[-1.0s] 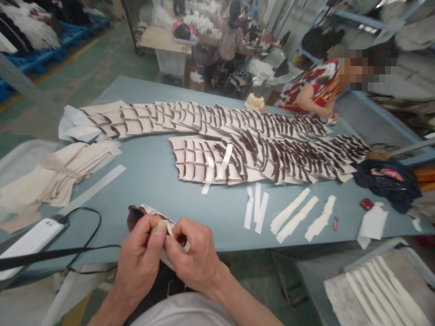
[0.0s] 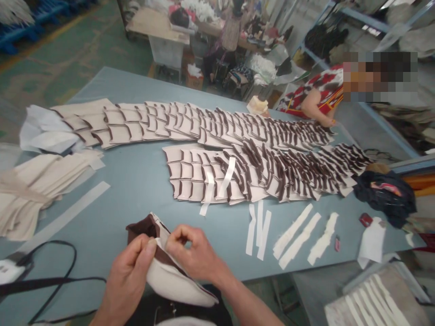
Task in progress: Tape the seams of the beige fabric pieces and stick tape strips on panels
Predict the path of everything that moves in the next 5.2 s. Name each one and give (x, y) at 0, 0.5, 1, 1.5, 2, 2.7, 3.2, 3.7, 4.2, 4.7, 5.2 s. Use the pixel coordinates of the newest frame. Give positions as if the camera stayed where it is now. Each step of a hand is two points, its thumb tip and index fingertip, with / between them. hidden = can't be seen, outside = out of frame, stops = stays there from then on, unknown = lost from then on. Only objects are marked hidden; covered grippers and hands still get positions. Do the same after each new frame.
beige fabric piece with brown lining: (170, 267) (168, 234) (166, 236) (162, 273) (166, 316) (158, 317) (149, 299) (140, 295) (133, 300) (133, 310) (128, 317)
white tape strip: (207, 195) (207, 192) (205, 181) (173, 250) (170, 271) (170, 273) (165, 261) (160, 265) (157, 269) (152, 274) (149, 281)
left hand: (153, 240)/(148, 265) (161, 227)/(157, 247) (157, 226)/(154, 243) (158, 244)/(152, 263) (136, 277)/(140, 294) (138, 276)/(145, 292) (136, 275)/(148, 289) (131, 272)/(150, 273) (127, 283)/(149, 281) unknown
right hand: (170, 238)/(175, 246) (211, 182)/(212, 188) (200, 185)/(203, 189) (177, 252)/(175, 259) (174, 274)/(177, 282) (158, 282)/(162, 271) (161, 273)/(171, 284) (154, 274)/(163, 288) (149, 275)/(157, 288) (140, 285)/(155, 292) (140, 290)/(156, 297)

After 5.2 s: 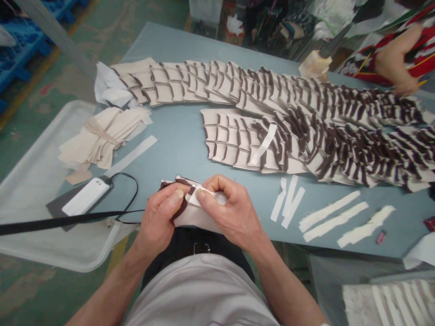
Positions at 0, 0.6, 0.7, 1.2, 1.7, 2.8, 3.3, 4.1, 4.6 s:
beige fabric piece with brown lining: (193, 206) (194, 206) (193, 206) (186, 202) (194, 212) (195, 219) (201, 230) (204, 235) (194, 232)
white tape strip: (200, 197) (201, 196) (199, 196) (196, 204) (196, 196) (199, 226) (208, 227) (201, 252) (206, 252)
left hand: (185, 191)/(194, 202) (191, 199)/(193, 203) (192, 199)/(194, 203) (185, 204)/(191, 208) (179, 185)/(182, 190) (183, 194)/(182, 205) (183, 203)/(192, 203) (191, 219)/(187, 229) (177, 207)/(190, 213)
right hand: (200, 193)/(211, 202) (198, 192)/(208, 202) (197, 191)/(206, 201) (191, 188)/(189, 189) (191, 165)/(191, 170) (190, 195)/(210, 198) (200, 203)/(220, 200) (180, 218)/(211, 219) (202, 216)/(212, 224)

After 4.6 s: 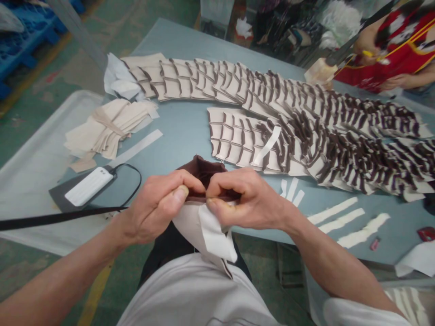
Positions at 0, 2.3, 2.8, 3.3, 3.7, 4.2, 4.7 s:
beige fabric piece with brown lining: (204, 217) (210, 253) (245, 231) (231, 255) (227, 257) (216, 245) (210, 233)
white tape strip: (215, 235) (206, 306) (206, 241) (196, 269) (195, 275) (179, 276) (172, 263)
right hand: (212, 202)/(222, 210) (229, 251)/(234, 219) (257, 221)/(269, 223) (251, 224)/(253, 231) (244, 222)/(245, 224) (244, 216)/(236, 223) (234, 203)/(229, 197)

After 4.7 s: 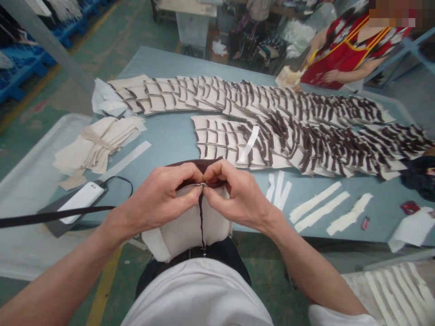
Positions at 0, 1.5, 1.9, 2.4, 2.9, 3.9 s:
beige fabric piece with brown lining: (190, 216) (199, 208) (199, 212) (198, 178) (193, 176) (180, 204)
white tape strip: (155, 243) (161, 222) (161, 227) hidden hidden hidden
left hand: (197, 187)/(199, 191) (182, 186)/(191, 187) (183, 184)/(179, 193) (195, 184)/(184, 194) (197, 188)/(186, 195) (193, 191)/(185, 207)
right hand: (210, 188)/(205, 183) (214, 188)/(211, 193) (213, 188)/(201, 192) (207, 183)/(199, 188) (203, 186)/(199, 191) (187, 194)/(205, 197)

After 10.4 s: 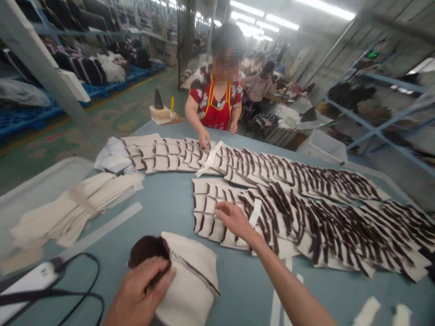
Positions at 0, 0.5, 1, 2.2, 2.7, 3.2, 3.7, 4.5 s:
right hand: (216, 211)/(214, 209) (224, 304)/(210, 265) outside outside outside outside outside outside

